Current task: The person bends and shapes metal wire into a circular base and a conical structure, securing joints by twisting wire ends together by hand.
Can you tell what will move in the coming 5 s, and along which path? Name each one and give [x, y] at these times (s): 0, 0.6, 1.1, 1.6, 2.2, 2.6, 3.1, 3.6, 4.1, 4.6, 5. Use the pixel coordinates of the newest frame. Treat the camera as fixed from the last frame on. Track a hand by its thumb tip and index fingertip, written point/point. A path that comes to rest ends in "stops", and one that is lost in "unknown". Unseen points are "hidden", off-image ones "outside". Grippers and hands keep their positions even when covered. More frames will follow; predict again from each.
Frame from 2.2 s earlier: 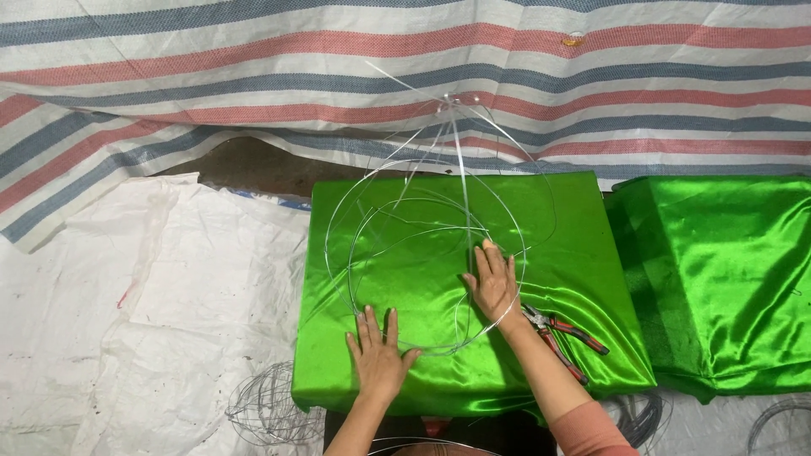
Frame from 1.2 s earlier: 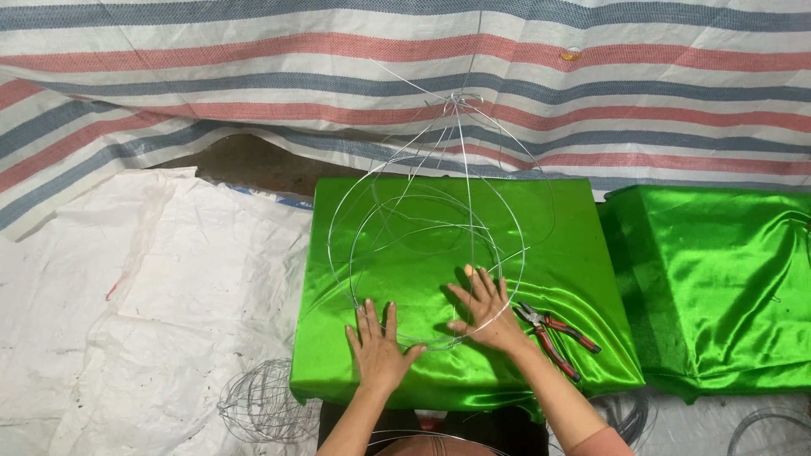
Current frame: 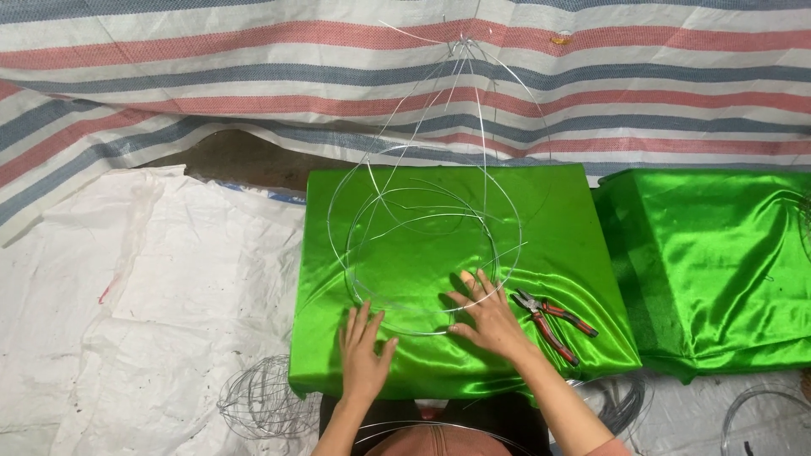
conical silver wire frame: [427, 213] [434, 227] [437, 229] [438, 232] [441, 233] [440, 231] [441, 230] [442, 226] [443, 226] [431, 241] [446, 242]
left hand: [397, 338]/[383, 311] [337, 265]/[313, 250] [354, 256]/[348, 232] [354, 252]/[353, 239] [352, 252]/[354, 240] [354, 251]/[353, 239] [354, 248]/[355, 236] [337, 231]/[330, 215] [354, 248]/[357, 234] [360, 316]/[362, 302] [389, 355]/[386, 331]
right hand: [449, 330]/[446, 293] [485, 343]/[484, 320] [490, 355]/[485, 339] [473, 351]/[469, 331] [469, 348]/[464, 332] [469, 345]/[463, 330] [467, 343]/[462, 330] [481, 348]/[475, 334] [496, 340]/[493, 314] [519, 300]/[512, 286] [542, 260]/[535, 244]

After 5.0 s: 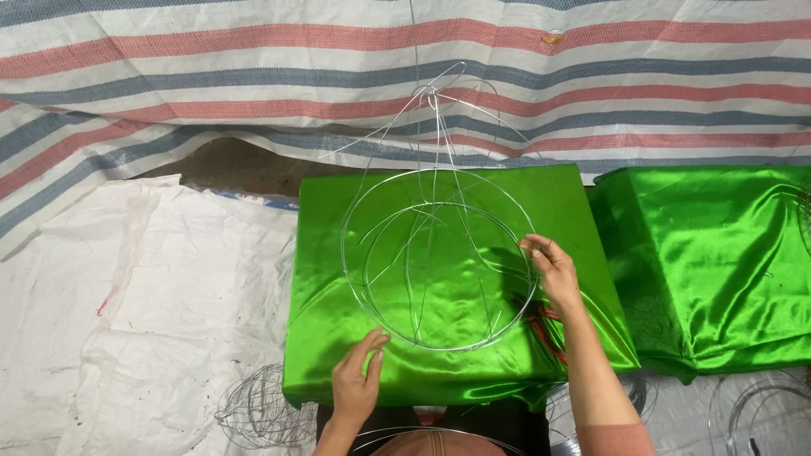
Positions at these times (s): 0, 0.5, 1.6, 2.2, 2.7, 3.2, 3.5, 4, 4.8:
conical silver wire frame: [437, 238] [439, 243] [438, 262] [447, 261] [438, 273] [440, 265] [446, 258] [432, 263] [431, 277]
left hand: [382, 354]/[378, 330] [415, 352]/[419, 327] [362, 347]/[367, 331] [351, 339]/[373, 331] [375, 353]/[389, 341] [409, 292]/[421, 282] [409, 276]/[415, 255] [420, 266]/[413, 270] [411, 290]/[411, 296]
right hand: [535, 254]/[528, 238] [536, 253]/[533, 242] [529, 221]/[526, 206] [520, 268]/[514, 263] [458, 264]/[459, 246] [455, 276]/[458, 268] [458, 272]/[467, 271] [472, 274]/[474, 272] [480, 267]/[470, 262]

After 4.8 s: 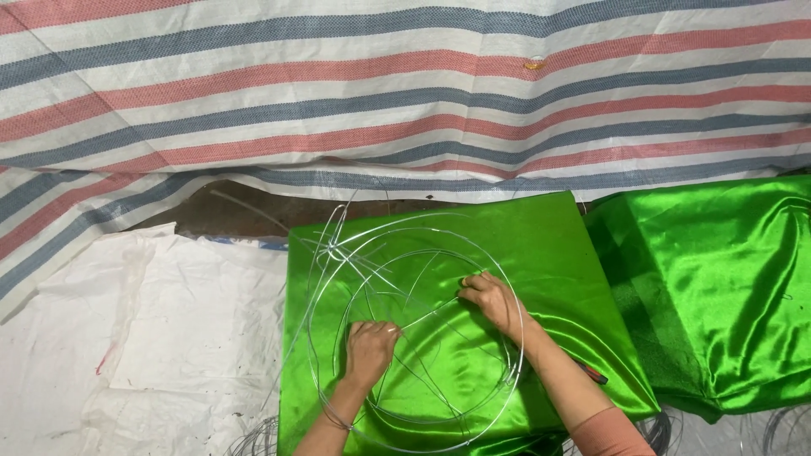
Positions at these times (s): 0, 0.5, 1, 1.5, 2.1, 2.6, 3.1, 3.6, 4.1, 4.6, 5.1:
conical silver wire frame: [407, 324] [401, 336] [409, 328] [416, 309] [416, 309] [416, 309] [416, 295] [418, 290] stops
left hand: [398, 328]/[399, 334] [392, 332]/[386, 328] [339, 379]/[344, 360] [352, 406]/[346, 382] [353, 417]/[348, 399] [345, 409]/[334, 380] [375, 396]/[384, 382] [380, 397]/[389, 388] [386, 399]/[397, 390] stops
right hand: [469, 297]/[458, 293] [488, 300]/[456, 304] [521, 309]/[510, 301] [553, 348]/[562, 331] [538, 370]/[543, 347] [526, 397]/[530, 386] [436, 419]/[435, 398] [423, 402]/[421, 391] [418, 398]/[423, 393] [430, 387]/[427, 398] [429, 388]/[430, 400]

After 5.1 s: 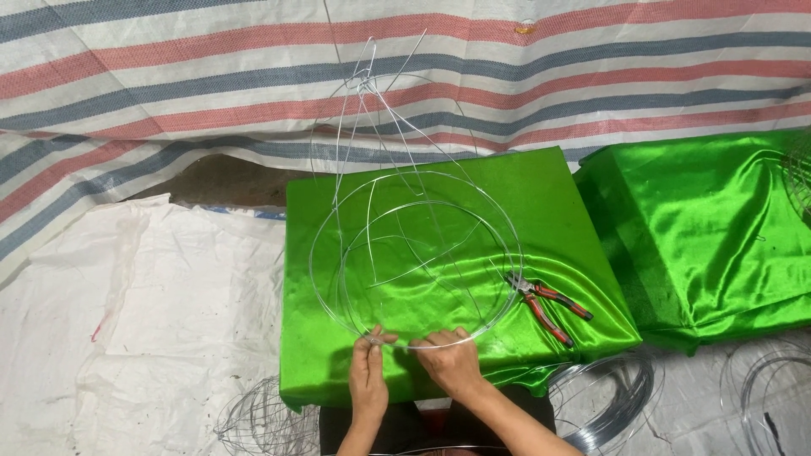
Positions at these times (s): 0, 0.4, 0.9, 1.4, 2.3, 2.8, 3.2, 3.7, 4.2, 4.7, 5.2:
conical silver wire frame: [408, 233] [408, 233] [408, 232] [408, 229] [409, 223] [406, 221] [407, 216] [416, 213] [405, 217] [399, 230] [401, 238]
left hand: [376, 347]/[391, 339] [376, 346]/[389, 340] [379, 347]/[386, 336] [380, 350]/[385, 337] [392, 349]/[391, 336] [387, 348]/[375, 330] [396, 352]/[385, 325] [414, 361]/[395, 326] [401, 350]/[390, 316] [390, 354]/[370, 322] [314, 338]/[314, 322]
right hand: [418, 337]/[418, 349] [414, 337]/[419, 349] [410, 342]/[417, 353] [409, 346]/[414, 357] [402, 346]/[408, 352] [402, 341]/[406, 352] [398, 335]/[400, 342] [401, 333]/[409, 342] [400, 325]/[404, 344] [457, 348]/[452, 340] [502, 330]/[495, 313]

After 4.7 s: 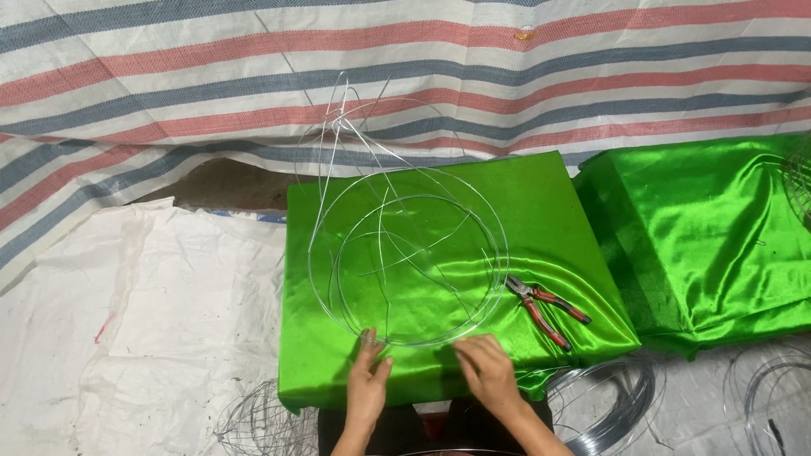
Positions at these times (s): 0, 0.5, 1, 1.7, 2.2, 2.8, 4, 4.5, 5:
conical silver wire frame: [399, 237] [401, 245] [401, 245] [401, 245] [391, 247] [392, 245] [399, 232] [412, 228] [422, 225]
left hand: [389, 361]/[370, 328] [314, 344]/[314, 328] [327, 340]/[320, 320] [371, 356]/[378, 328] [374, 351]/[381, 338] [376, 347]/[382, 337] [350, 297]/[331, 270] [356, 279]/[343, 259] [355, 278]/[341, 258]
right hand: [457, 355]/[452, 347] [502, 337]/[495, 320] [534, 295]/[529, 272] [506, 249]/[514, 228] [490, 236]/[495, 244] [484, 238]/[487, 254] [470, 200]/[478, 173] [498, 196]/[486, 181] [495, 190]/[488, 177]

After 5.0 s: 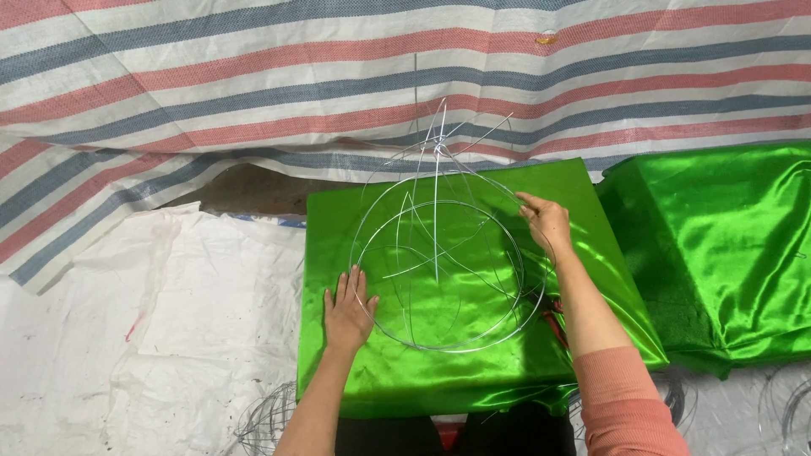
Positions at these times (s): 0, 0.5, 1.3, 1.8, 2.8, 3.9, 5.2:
conical silver wire frame: [446, 246] [440, 242] [424, 237] [420, 247] stops
left hand: [376, 297]/[362, 276] [375, 314]/[363, 291] [403, 351]/[400, 342] [470, 347]/[471, 329] [469, 343]/[470, 345] [480, 350]/[477, 337] [477, 350]/[471, 351]
right hand: [522, 208]/[515, 194] [534, 211]/[534, 195] [514, 335]/[514, 317] [501, 317]/[505, 310] [497, 323]/[497, 328] [492, 345]/[493, 332] [498, 326]/[498, 337]

